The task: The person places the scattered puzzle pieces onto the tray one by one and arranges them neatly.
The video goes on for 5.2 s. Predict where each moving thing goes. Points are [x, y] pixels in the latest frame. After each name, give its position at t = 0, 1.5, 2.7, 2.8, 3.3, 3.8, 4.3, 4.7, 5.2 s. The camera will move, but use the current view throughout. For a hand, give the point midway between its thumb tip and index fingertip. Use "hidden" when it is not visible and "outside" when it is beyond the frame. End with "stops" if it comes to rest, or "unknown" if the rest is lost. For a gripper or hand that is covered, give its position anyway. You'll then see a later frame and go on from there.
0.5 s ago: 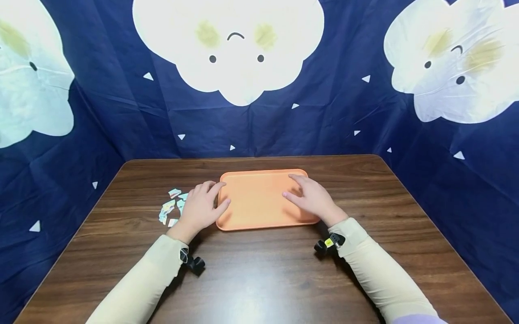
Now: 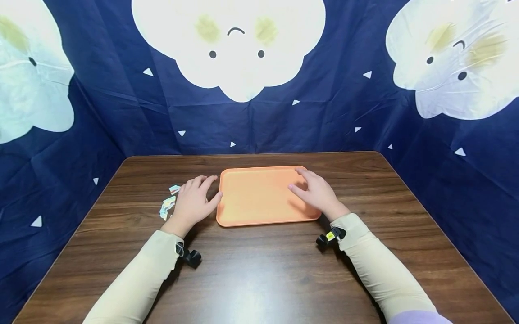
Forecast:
small light blue puzzle piece: [174, 189] hidden [175, 189] [175, 189] [174, 189] [176, 186] [180, 184] [185, 181] [198, 177]
left hand: [211, 186] [176, 181] [164, 189] [164, 189] [164, 190] [164, 187] [169, 184] [174, 181] [187, 178]
right hand: [286, 177] [302, 180] unknown

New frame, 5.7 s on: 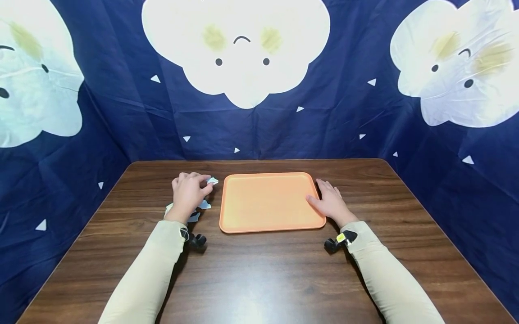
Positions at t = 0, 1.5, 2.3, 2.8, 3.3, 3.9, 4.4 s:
small light blue puzzle piece: [212, 182] [233, 182] [236, 185] stops
left hand: [202, 181] [227, 182] [228, 187] [228, 189] [229, 189] [222, 183] [198, 187]

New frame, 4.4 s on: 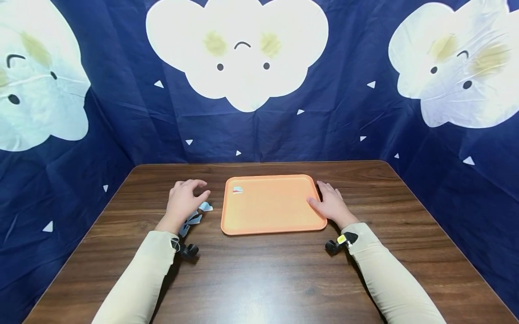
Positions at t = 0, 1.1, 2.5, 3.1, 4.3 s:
blue and yellow puzzle piece: hidden hidden [178, 204] [194, 195] [226, 186]
left hand: [200, 189] [169, 203] [171, 203] [189, 194] [222, 184]

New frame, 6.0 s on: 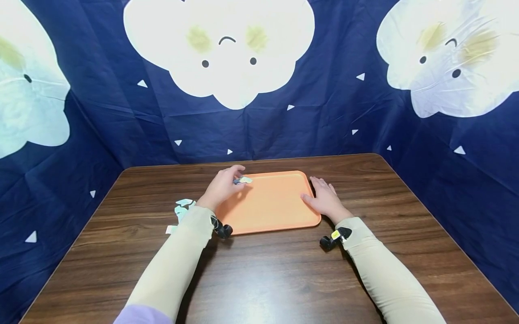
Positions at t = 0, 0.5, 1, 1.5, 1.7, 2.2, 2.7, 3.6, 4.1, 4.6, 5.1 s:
blue and yellow puzzle piece: [242, 181] [249, 182] [252, 184] stops
left hand: [238, 177] [245, 178] [248, 181] [250, 181] [251, 182] [250, 182] [242, 172] [240, 184] [241, 186] [241, 185] [231, 182]

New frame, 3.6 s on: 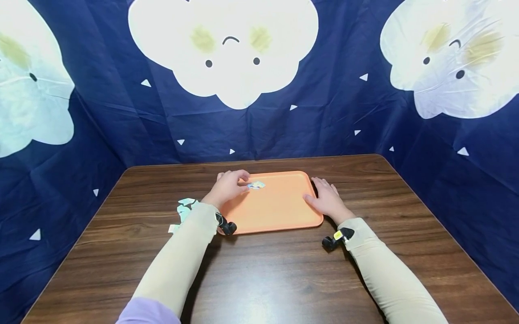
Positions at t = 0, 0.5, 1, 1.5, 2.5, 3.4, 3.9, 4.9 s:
left hand: [242, 183] [244, 186] [243, 185] [234, 181] [199, 191] [181, 206] [177, 207] [172, 205]

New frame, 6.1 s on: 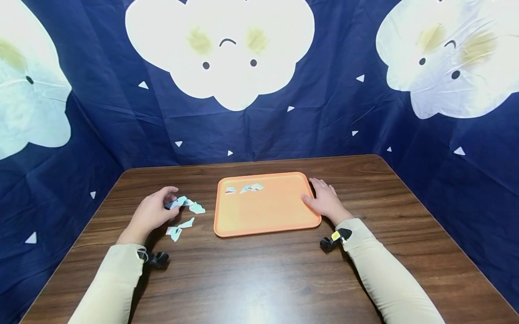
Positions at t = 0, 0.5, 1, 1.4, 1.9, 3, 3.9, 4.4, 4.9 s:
large light blue puzzle piece: [178, 203] [194, 194] [210, 188] [223, 184] [237, 182] [260, 177] [271, 179] [275, 182] [277, 183]
left hand: [168, 199] [186, 190] [203, 185] [218, 180] [232, 178] [255, 173] [266, 175] [269, 177] [272, 179]

